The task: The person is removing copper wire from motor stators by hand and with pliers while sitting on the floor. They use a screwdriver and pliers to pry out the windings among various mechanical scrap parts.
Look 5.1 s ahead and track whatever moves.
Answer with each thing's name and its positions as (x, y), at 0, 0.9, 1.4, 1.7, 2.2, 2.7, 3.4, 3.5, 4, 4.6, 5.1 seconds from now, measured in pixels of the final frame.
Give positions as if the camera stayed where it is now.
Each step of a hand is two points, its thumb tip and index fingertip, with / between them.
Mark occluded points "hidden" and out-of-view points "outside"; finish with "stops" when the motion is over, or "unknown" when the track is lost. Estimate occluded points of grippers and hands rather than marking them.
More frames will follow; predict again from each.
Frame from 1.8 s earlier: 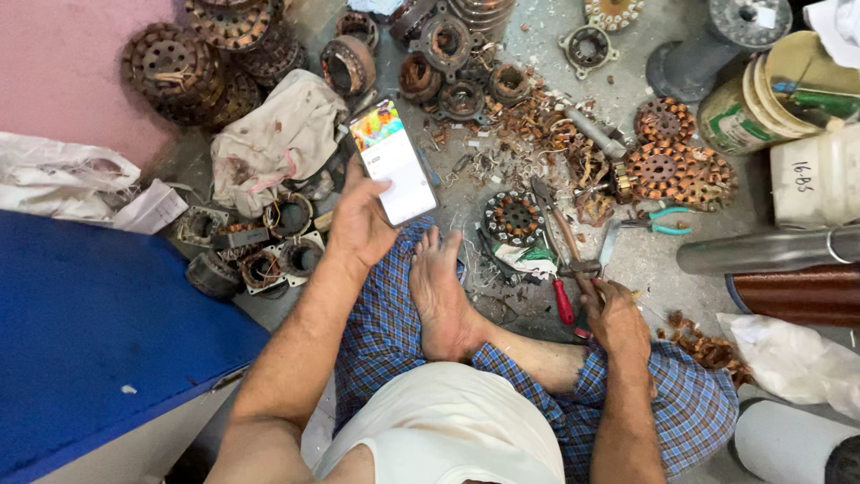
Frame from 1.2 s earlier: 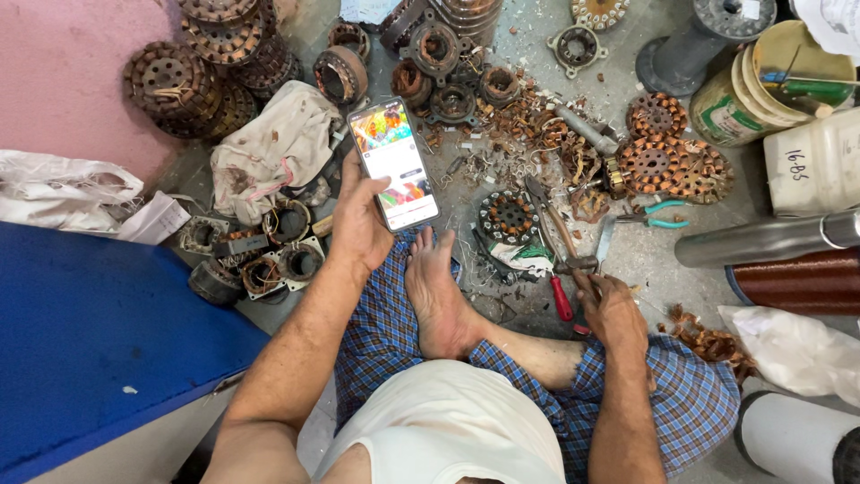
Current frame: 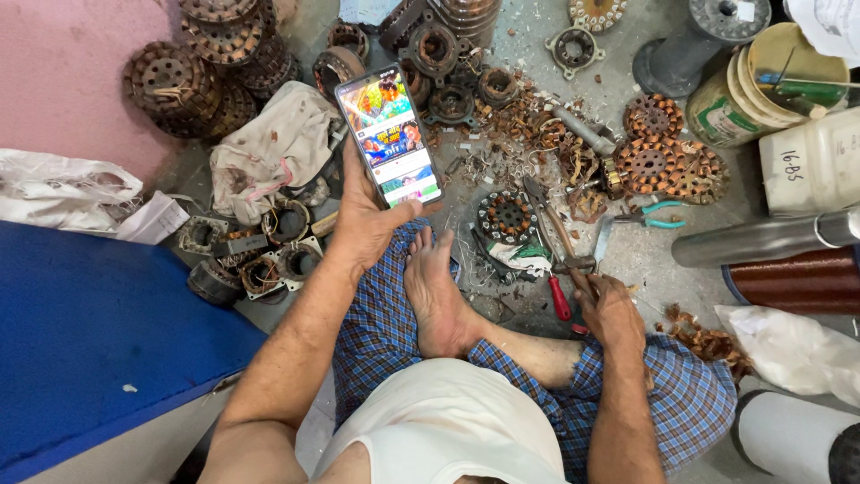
black smartphone: (388, 138) (379, 135) (367, 140) (367, 139) (366, 138) (354, 139) (250, 186) (247, 196) (248, 205) stops
round stator with copper coils and white slot liners: (508, 216) (508, 216) (508, 216) (508, 216) (508, 216) (508, 216) (508, 216) (508, 216) (508, 216) (519, 237) (518, 218)
teal-handled long-nose pliers: (646, 215) (646, 215) (646, 215) (646, 215) (646, 215) (646, 215) (646, 215) (646, 215) (646, 215) (646, 215) (685, 220)
left hand: (417, 204)/(361, 121) (408, 203)/(351, 122) (406, 187)/(353, 126) (390, 188)/(348, 125) (404, 186)/(351, 123) (374, 178)/(332, 120) (253, 178)/(261, 166) (245, 180)/(258, 171) (439, 216)/(433, 191) (496, 224)/(491, 228) (503, 207)/(496, 205)
right hand: (577, 293)/(592, 275) (579, 295)/(593, 277) (578, 296)/(592, 278) (579, 296)/(592, 279) (578, 296)/(592, 279) (577, 296)/(592, 279) (590, 308)/(605, 286) (591, 310)/(610, 292) (584, 306)/(587, 294) (634, 307)/(645, 295) (659, 268)/(667, 254)

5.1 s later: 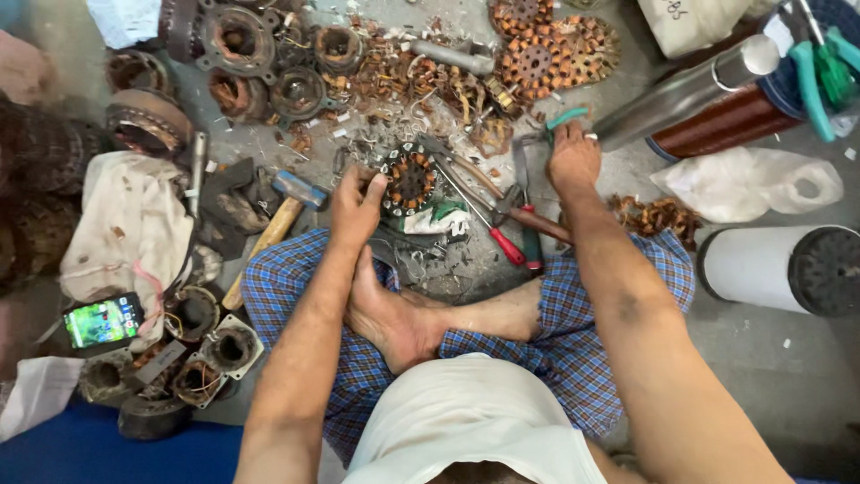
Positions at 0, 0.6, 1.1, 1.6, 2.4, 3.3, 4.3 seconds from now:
round stator with copper coils and white slot liners: (403, 179) (420, 218) (410, 240) (412, 234) (412, 218) (425, 196) (435, 195)
teal-handled long-nose pliers: (554, 125) (543, 161) (538, 165) (497, 278) (448, 306) (459, 261) (461, 253)
left hand: (382, 177)/(374, 176) (370, 196)/(397, 183) (367, 213)/(404, 200) (381, 189)/(415, 210) (372, 182)/(399, 162) (412, 192)/(403, 180) (442, 194)/(422, 174)
right hand: (561, 149)/(563, 131) (531, 169)/(549, 162) (528, 170)/(543, 176) (510, 287)/(487, 289) (455, 309)/(454, 331) (456, 263)/(476, 279) (466, 268)/(483, 258)

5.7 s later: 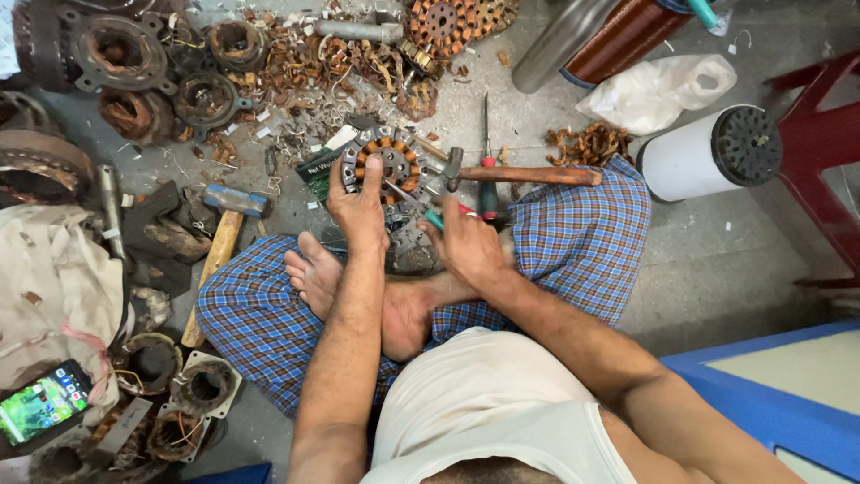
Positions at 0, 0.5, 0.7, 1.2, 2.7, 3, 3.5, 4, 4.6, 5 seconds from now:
round stator with copper coils and white slot liners: (383, 167) (374, 167) (336, 164) (307, 156) (236, 147) (242, 145) (251, 150) (296, 168) (269, 150) (280, 154)
teal-handled long-nose pliers: (427, 212) (440, 237) (439, 193) (375, 98) (344, 179) (342, 177) (318, 205) (346, 234) (349, 197) (352, 192)
left hand: (377, 159)/(361, 149) (362, 161)/(346, 149) (330, 167)/(298, 163) (307, 164)/(264, 165) (215, 142)/(200, 136) (220, 144)/(202, 141) (220, 144)/(219, 129) (266, 164)/(262, 132) (256, 143)/(241, 125) (269, 139)/(249, 129)
right hand: (424, 225)/(446, 214) (434, 255)/(442, 236) (433, 208)/(441, 207) (366, 116)/(376, 113) (340, 194)/(364, 197) (341, 194)/(364, 196) (332, 187)/(344, 220) (353, 213)/(381, 253) (351, 196)/(350, 218) (344, 207)/(374, 206)

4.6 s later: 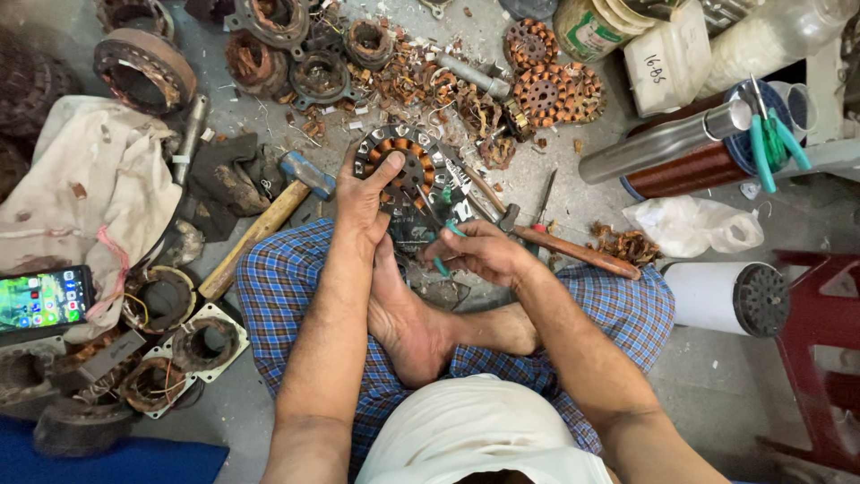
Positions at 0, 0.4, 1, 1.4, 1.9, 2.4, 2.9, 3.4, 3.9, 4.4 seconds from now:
round stator with copper coils and white slot liners: (398, 168) (397, 174) (394, 178) (406, 168) (355, 148) (355, 152) (365, 149) (373, 155) (397, 166) (365, 152)
teal-handled long-nose pliers: (441, 231) (440, 228) (442, 235) (425, 245) (460, 111) (439, 196) (443, 203) (443, 199) (400, 230) (458, 117)
left hand: (397, 160)/(379, 139) (400, 159)/(376, 143) (398, 163)/(378, 150) (418, 175)/(396, 160) (363, 155)/(314, 140) (362, 147)/(317, 129) (367, 144)/(333, 126) (377, 148)/(348, 131) (395, 159)/(374, 136) (370, 152)/(327, 132)
right hand: (447, 232)/(431, 250) (431, 238)/(452, 246) (443, 234)/(442, 263) (426, 260)/(427, 248) (475, 125)/(480, 123) (437, 213)/(446, 223) (442, 219)/(456, 225) (437, 214)/(452, 216) (425, 234)/(425, 257) (458, 129)/(474, 130)

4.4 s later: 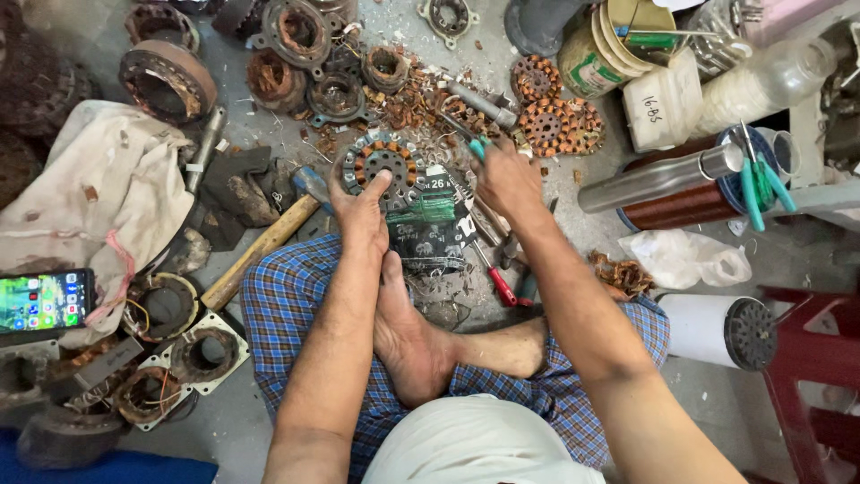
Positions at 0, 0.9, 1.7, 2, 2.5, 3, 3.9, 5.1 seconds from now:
round stator with copper coils and white slot liners: (382, 171) (396, 171) (419, 182) (422, 181) (432, 210) (424, 198) (413, 191) (387, 170)
teal-handled long-nose pliers: (474, 144) (463, 219) (452, 237) (457, 237) (450, 276) (444, 260) hidden (444, 219)
left hand: (388, 171)/(345, 148) (399, 171)/(371, 154) (425, 180)/(398, 155) (428, 179)/(400, 160) (433, 201)/(420, 182) (426, 181)/(412, 165) (419, 169)/(387, 163) (382, 158)/(347, 144)
right hand: (474, 155)/(488, 158) (463, 231)/(476, 237) (442, 251)/(460, 262) (449, 248)/(467, 251) (465, 264)/(463, 312) (456, 259)/(445, 285) (446, 265)/(460, 225) (433, 228)/(448, 240)

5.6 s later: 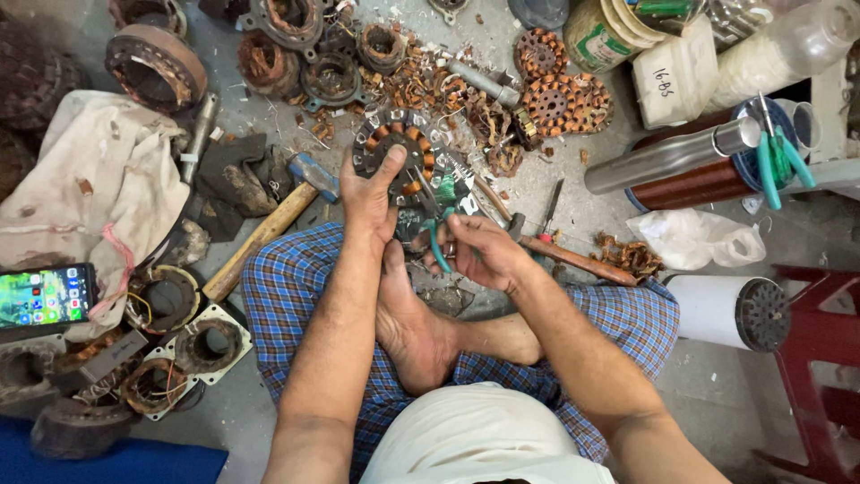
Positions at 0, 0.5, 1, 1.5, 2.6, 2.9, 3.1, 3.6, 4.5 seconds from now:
round stator with copper coils and white slot liners: (398, 156) (387, 155) (377, 150) (384, 153) (411, 171) (401, 165) (405, 165) (392, 164) (400, 178)
teal-handled long-nose pliers: (437, 219) (458, 226) (464, 174) (453, 209) (430, 239) (436, 233) (437, 228) (438, 220) (433, 236)
left hand: (398, 151)/(382, 134) (392, 150)/(357, 137) (377, 150)/(347, 140) (378, 145)/(358, 140) (401, 154)/(394, 143) (399, 153)/(389, 141) (403, 156)/(389, 142) (393, 150)/(379, 142) (401, 158)/(390, 146)
right hand: (458, 216)/(446, 240) (456, 246)/(462, 237) (457, 196)/(464, 206) (446, 222)/(460, 238) (445, 236)/(435, 268) (451, 221)/(428, 244) (440, 213)/(437, 249) (432, 229)/(434, 239) (437, 229)/(430, 255)

